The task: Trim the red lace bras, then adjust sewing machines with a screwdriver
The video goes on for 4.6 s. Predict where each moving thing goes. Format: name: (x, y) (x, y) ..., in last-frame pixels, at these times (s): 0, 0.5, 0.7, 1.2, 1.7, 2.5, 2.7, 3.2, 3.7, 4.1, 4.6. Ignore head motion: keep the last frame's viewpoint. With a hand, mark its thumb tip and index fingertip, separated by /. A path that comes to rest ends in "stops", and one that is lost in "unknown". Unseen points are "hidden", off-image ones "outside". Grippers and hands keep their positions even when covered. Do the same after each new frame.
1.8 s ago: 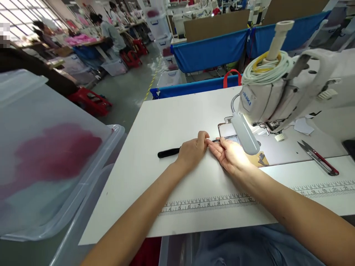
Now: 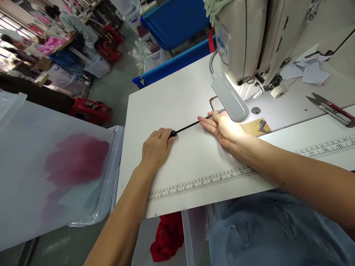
long black screwdriver: (196, 123) (197, 122) (197, 122) (197, 122) (196, 117) stops
left hand: (173, 135)/(173, 135) (173, 134)/(173, 132) (174, 134)/(174, 133) (171, 133)/(172, 135) (171, 125)/(172, 124) (170, 123)/(172, 122) (171, 124)/(172, 122) (170, 122)/(172, 121) (172, 123)/(173, 123) (171, 124)/(171, 127) (172, 121)/(173, 122)

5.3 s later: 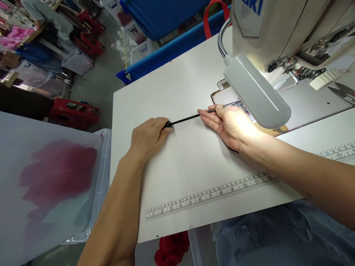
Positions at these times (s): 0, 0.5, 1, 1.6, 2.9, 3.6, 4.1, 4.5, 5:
left hand: (168, 126)/(169, 128) (169, 127)/(169, 128) (169, 129)/(168, 129) (170, 127)/(168, 127) (172, 134)/(167, 139) (178, 138)/(170, 142) (179, 137)/(167, 140) (178, 131)/(169, 137) (178, 131)/(169, 136)
right hand: (213, 108)/(214, 107) (215, 107)/(215, 106) (216, 105)/(216, 106) (219, 101)/(216, 105) (220, 105)/(216, 104) stops

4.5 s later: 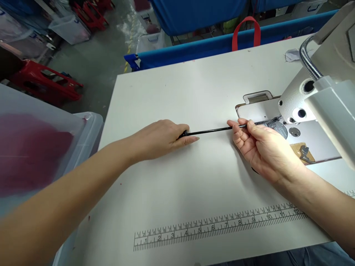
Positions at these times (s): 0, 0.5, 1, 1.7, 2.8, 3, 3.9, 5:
long black screwdriver: (220, 129) (219, 130) (218, 129) (218, 129) (218, 134) stops
left hand: (195, 139)/(180, 143) (194, 138)/(180, 142) (194, 139)/(180, 142) (197, 139)/(179, 143) (196, 142)/(185, 144) (194, 144)/(186, 147) (197, 146)/(185, 147) (195, 148)/(184, 148)
right hand: (247, 122)/(242, 119) (246, 122)/(240, 121) (246, 121)/(239, 121) (247, 121)/(240, 121) (244, 121)/(242, 124) stops

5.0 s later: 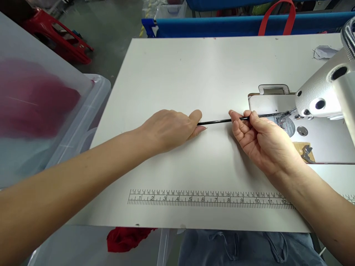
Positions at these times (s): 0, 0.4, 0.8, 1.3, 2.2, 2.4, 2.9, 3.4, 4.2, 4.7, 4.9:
long black screwdriver: (225, 120) (225, 121) (225, 120) (224, 120) (224, 115) stops
left hand: (200, 127)/(188, 126) (200, 128)/(188, 124) (196, 127)/(189, 119) (195, 120)/(195, 124) (197, 112)/(195, 118) (199, 109)/(196, 113) (195, 113)/(193, 116) (197, 112)/(194, 115) (195, 113)/(195, 115) stops
right hand: (252, 114)/(251, 112) (251, 114)/(251, 112) (252, 111)/(251, 112) (252, 112)/(249, 113) (252, 110)/(248, 106) (253, 113)/(247, 105) stops

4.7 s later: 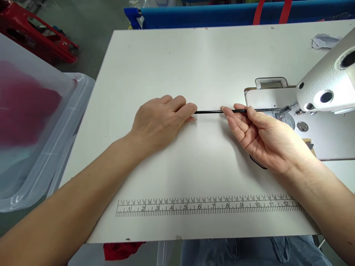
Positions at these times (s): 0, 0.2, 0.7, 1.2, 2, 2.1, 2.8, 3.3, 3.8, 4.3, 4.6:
left hand: (188, 112)/(189, 115) (188, 112)/(190, 114) (189, 111)/(191, 112) (185, 112)/(188, 120) (196, 111)/(187, 120) (194, 105)/(185, 116) (197, 102)/(193, 108) (198, 112)/(183, 108) (196, 108)/(181, 110) (189, 109)/(180, 108) (190, 108)/(180, 107)

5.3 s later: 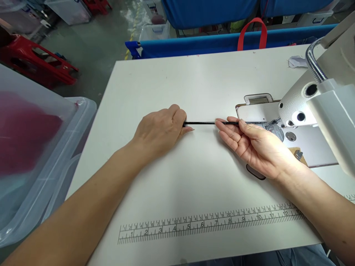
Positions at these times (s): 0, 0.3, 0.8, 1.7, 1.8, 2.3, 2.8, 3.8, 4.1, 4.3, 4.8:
left hand: (189, 125)/(179, 124) (189, 122)/(180, 122) (187, 126)/(181, 126) (189, 125)/(182, 125) (189, 126)/(181, 126) (187, 124)/(183, 126) (185, 119)/(178, 126) (189, 121)/(180, 126) stops
right hand: (238, 123)/(233, 117) (239, 122)/(232, 115) (240, 124)/(230, 117) (235, 130)/(227, 125) (224, 140)/(219, 141) (210, 185)/(193, 184) (208, 191)/(188, 186) (208, 195)/(187, 190) stops

